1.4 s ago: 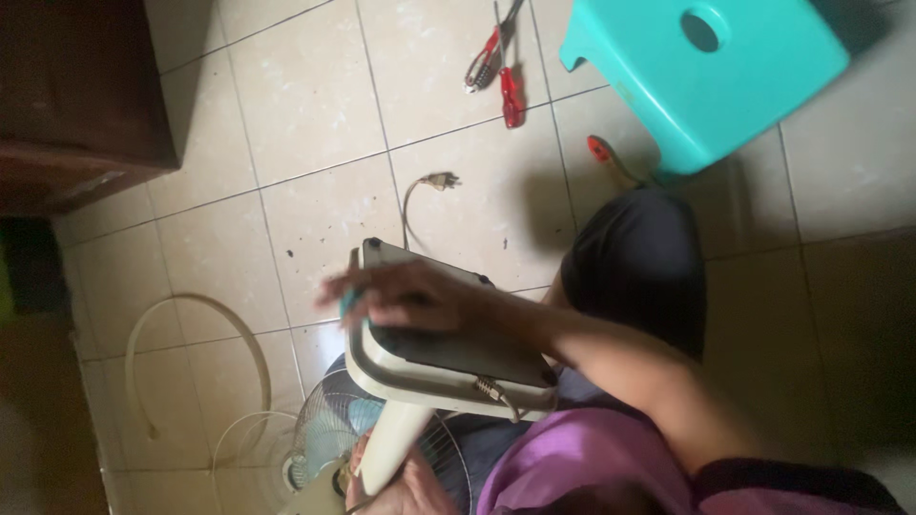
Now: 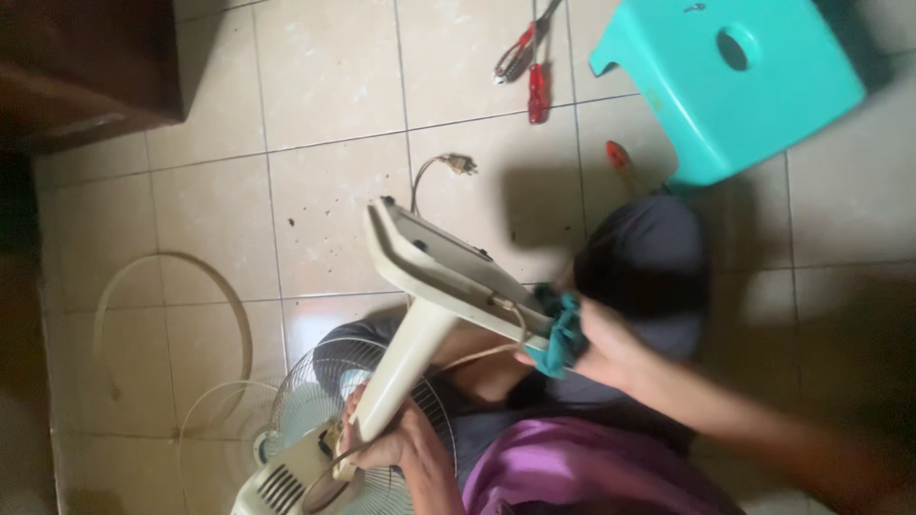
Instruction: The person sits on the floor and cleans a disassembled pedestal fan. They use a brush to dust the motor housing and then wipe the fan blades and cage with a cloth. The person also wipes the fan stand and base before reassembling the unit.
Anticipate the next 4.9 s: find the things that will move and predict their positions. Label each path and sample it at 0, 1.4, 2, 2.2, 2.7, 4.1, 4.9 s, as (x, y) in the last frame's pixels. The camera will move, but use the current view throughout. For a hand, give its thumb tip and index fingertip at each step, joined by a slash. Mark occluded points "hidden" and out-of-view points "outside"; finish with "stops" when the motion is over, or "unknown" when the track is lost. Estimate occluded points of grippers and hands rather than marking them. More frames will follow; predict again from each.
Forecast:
cream electric fan with blue blades: (375, 408) (360, 431) (360, 425) (353, 441) (302, 375) (297, 228) (284, 223)
teal cleaning cloth: (558, 332) (435, 236) (497, 283) (462, 224) (507, 186) (453, 151) (444, 153)
left hand: (346, 428)/(350, 421) (359, 419)/(359, 415) (369, 416)/(362, 404) (372, 425)/(361, 413) (392, 344)/(367, 330) (436, 233)/(424, 224) (434, 240)/(423, 232)
right hand: (558, 292)/(536, 301) (384, 254)/(378, 229) (469, 320)/(430, 293) (429, 264)/(415, 228) (484, 198)/(497, 173) (465, 201)/(466, 193) (465, 218)/(470, 202)

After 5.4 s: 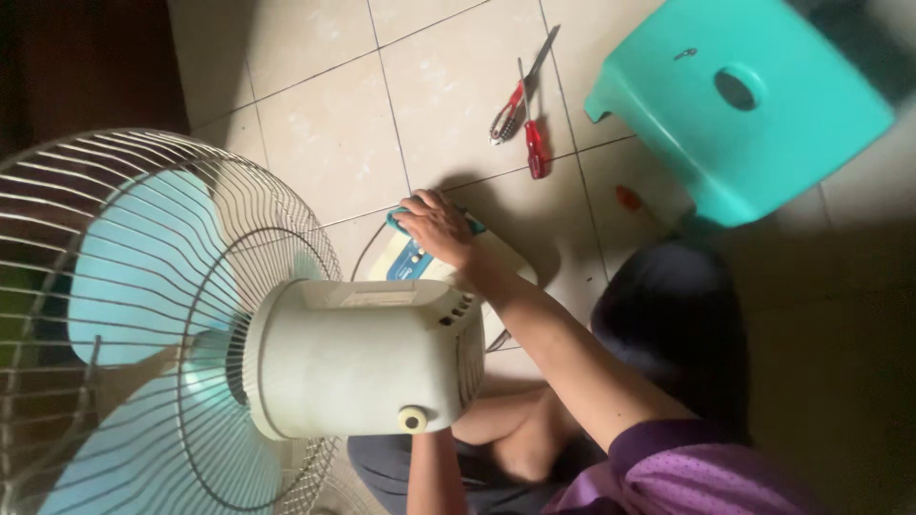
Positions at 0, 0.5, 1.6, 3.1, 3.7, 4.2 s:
cream electric fan with blue blades: (279, 351) (259, 320) (275, 327) (281, 371) stops
teal cleaning cloth: (429, 220) (470, 270) (457, 338) (354, 240) (452, 335) (484, 294)
left hand: (429, 308)/(418, 301) (428, 311)/(418, 304) (428, 370)/(419, 356) (477, 436)/(473, 427) (447, 433)/(440, 425) (442, 423)/(435, 415)
right hand: (407, 224)/(396, 213) (469, 278)/(459, 257) (453, 363)/(449, 329) (436, 319)/(432, 308) (449, 365)/(439, 360) (485, 310)/(477, 298)

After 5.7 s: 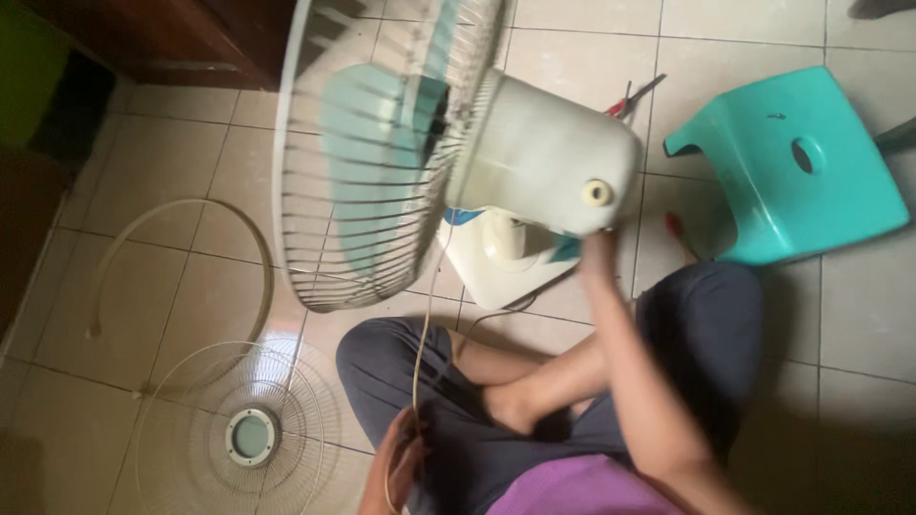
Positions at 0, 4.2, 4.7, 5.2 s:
teal cleaning cloth: (568, 249) hidden (513, 146) (531, 256)
right hand: (584, 220)/(582, 211) (529, 231)/(541, 207) (508, 162)/(508, 141) (528, 255)/(539, 240)

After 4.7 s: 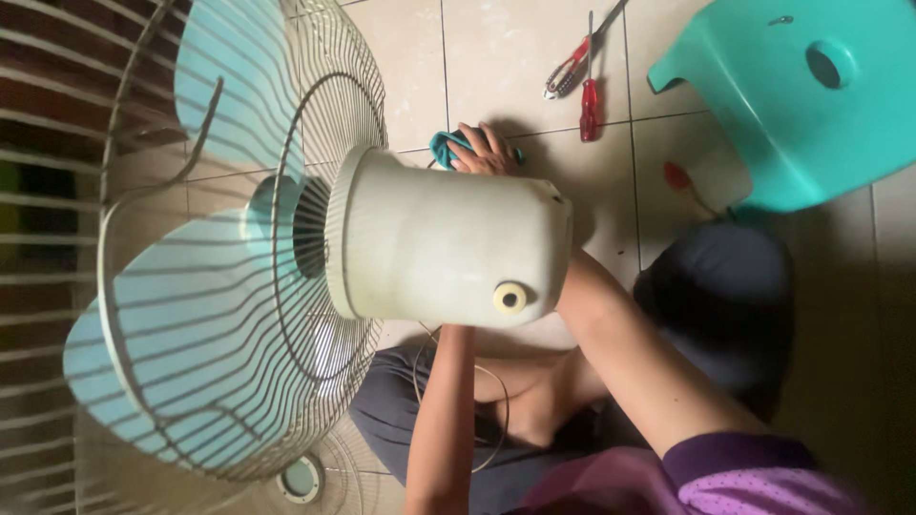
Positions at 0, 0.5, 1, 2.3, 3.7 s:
cream electric fan with blue blades: hidden hidden (386, 195) (361, 212) (516, 160)
teal cleaning cloth: (455, 147) (508, 260) hidden (481, 130) (373, 216)
right hand: (454, 168)/(449, 141) (503, 261)/(513, 240) (490, 217)/(497, 199) (510, 205)/(513, 191) (369, 235)/(372, 213)

